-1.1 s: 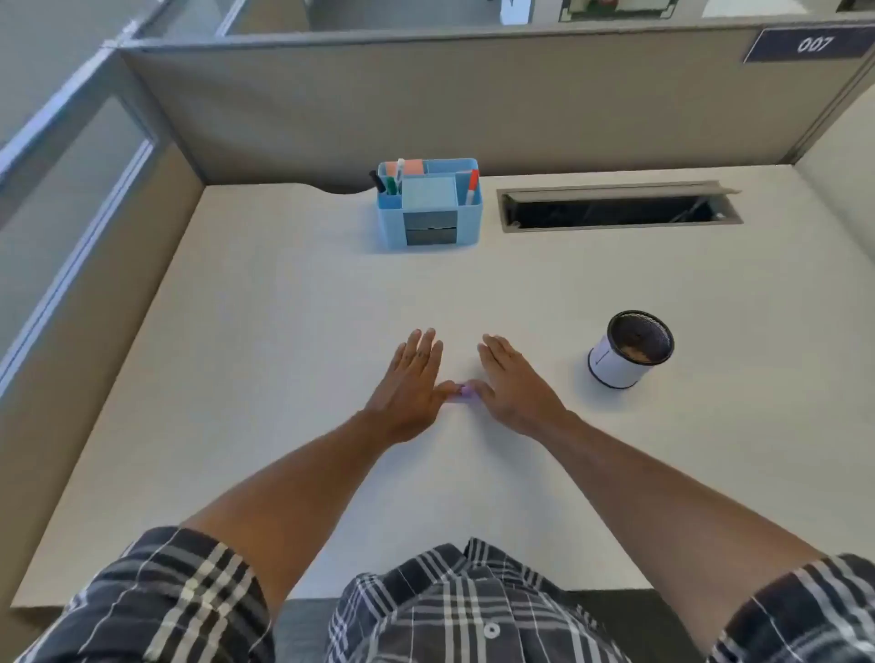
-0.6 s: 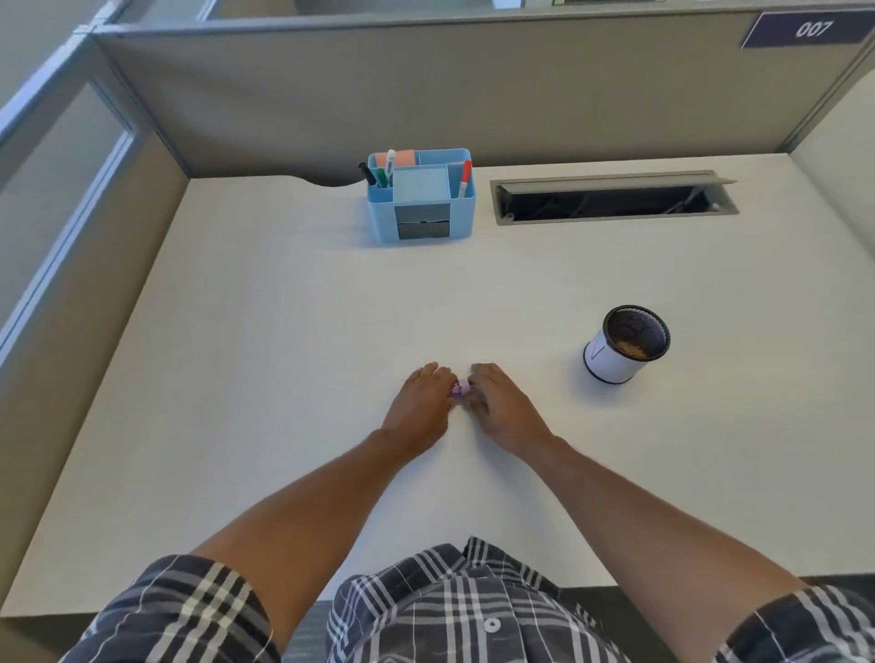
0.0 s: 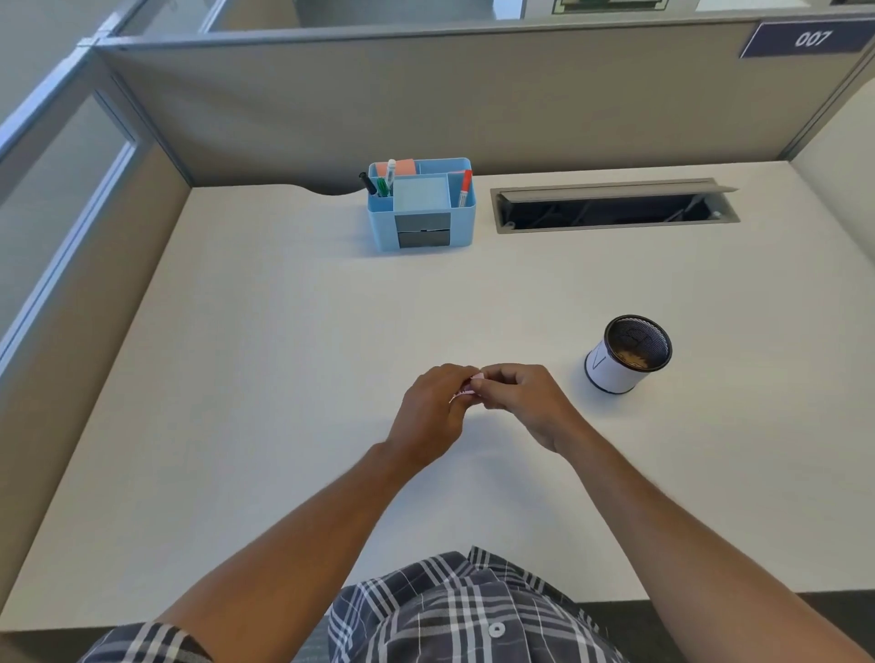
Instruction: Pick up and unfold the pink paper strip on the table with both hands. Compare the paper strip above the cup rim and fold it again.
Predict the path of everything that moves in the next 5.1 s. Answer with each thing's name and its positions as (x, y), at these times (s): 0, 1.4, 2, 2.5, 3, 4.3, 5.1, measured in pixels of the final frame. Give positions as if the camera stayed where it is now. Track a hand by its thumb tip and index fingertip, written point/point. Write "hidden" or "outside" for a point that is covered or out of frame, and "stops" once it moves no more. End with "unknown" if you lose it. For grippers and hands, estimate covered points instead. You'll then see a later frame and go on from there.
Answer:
small pink strip: (469, 388) (595, 327) (635, 322) (606, 315) (616, 316) (606, 317) (487, 316)
left hand: (468, 392)/(480, 379) (573, 336)/(589, 294) (630, 323)/(638, 277) (593, 324)/(601, 295) (598, 325)/(611, 296) (582, 328)/(594, 306) (474, 327)/(477, 312)
right hand: (474, 381)/(468, 386) (675, 317)/(672, 316) (691, 320)/(693, 319) (654, 320)/(655, 311) (645, 311)/(643, 306) (626, 318)/(628, 312) (515, 309)/(505, 312)

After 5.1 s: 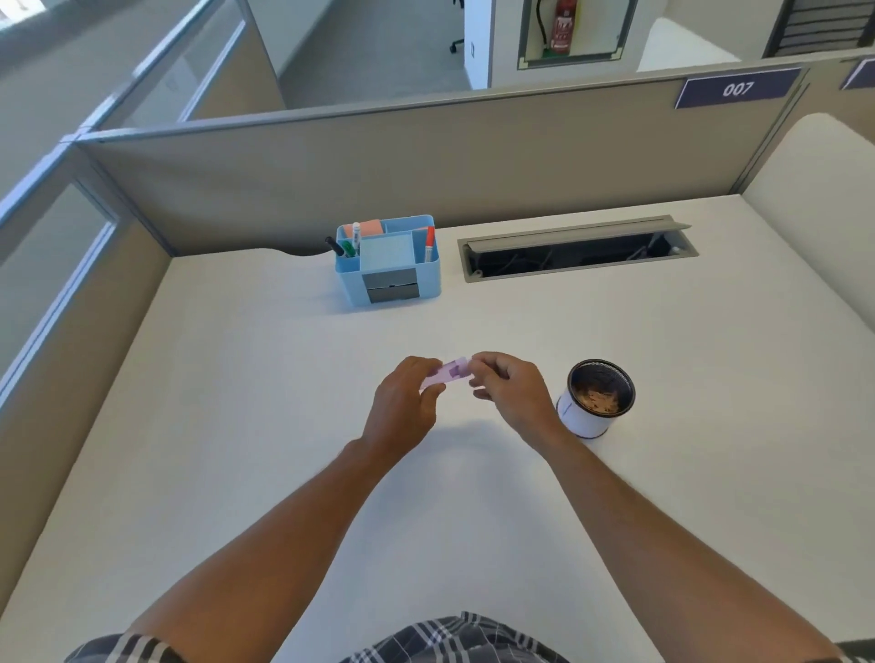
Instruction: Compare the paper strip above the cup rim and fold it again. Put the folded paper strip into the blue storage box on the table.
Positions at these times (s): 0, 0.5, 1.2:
small pink strip: (448, 372) (388, 286) (392, 258)
left hand: (437, 384)/(439, 368) (372, 299)/(377, 280) (378, 265)/(382, 253)
right hand: (475, 363)/(466, 367) (420, 409)/(438, 381) (423, 412)/(438, 388)

